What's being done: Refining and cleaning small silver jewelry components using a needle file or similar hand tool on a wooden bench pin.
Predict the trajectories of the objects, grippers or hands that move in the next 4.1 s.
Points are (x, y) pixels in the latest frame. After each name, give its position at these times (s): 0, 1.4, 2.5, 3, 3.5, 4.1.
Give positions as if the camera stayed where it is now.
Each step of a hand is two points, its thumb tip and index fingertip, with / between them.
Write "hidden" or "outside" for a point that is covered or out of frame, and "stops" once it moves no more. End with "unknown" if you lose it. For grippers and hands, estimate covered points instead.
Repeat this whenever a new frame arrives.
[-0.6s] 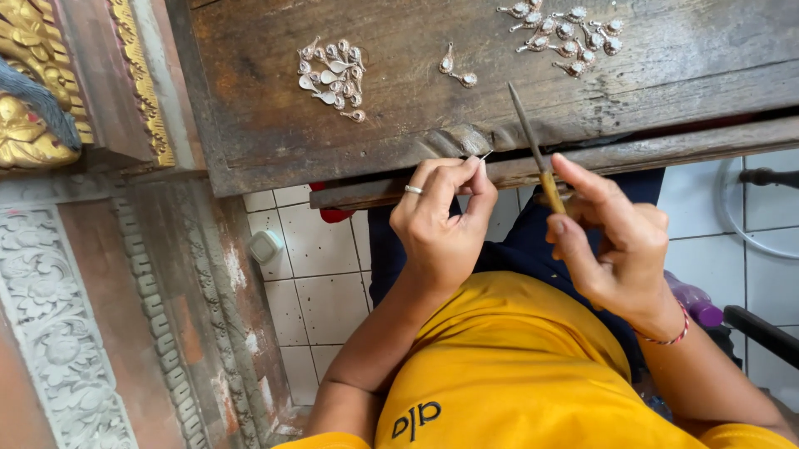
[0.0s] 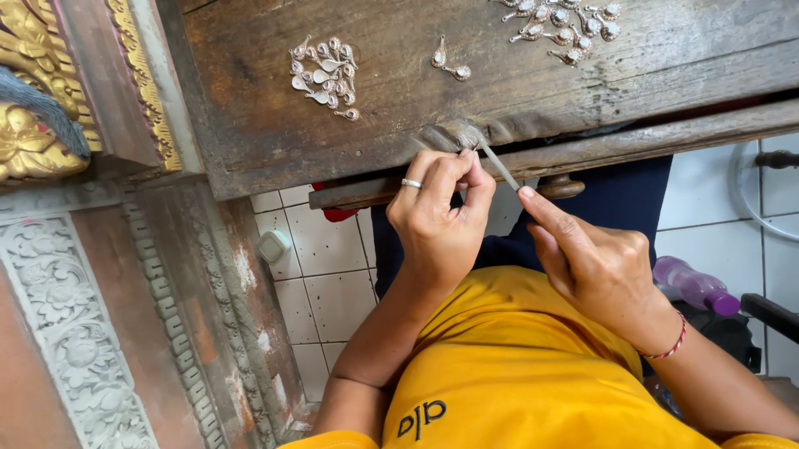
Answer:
needle file with yellowish handle: (514, 186) (494, 171) (497, 173) (514, 151) (495, 177) (490, 171)
left hand: (463, 154)/(471, 169) (457, 159)/(466, 185) stops
right hand: (539, 225)/(527, 197) (528, 205)/(507, 177) (529, 219)/(509, 183) (539, 204)/(527, 165) (530, 217)/(510, 186) (522, 211)/(503, 177)

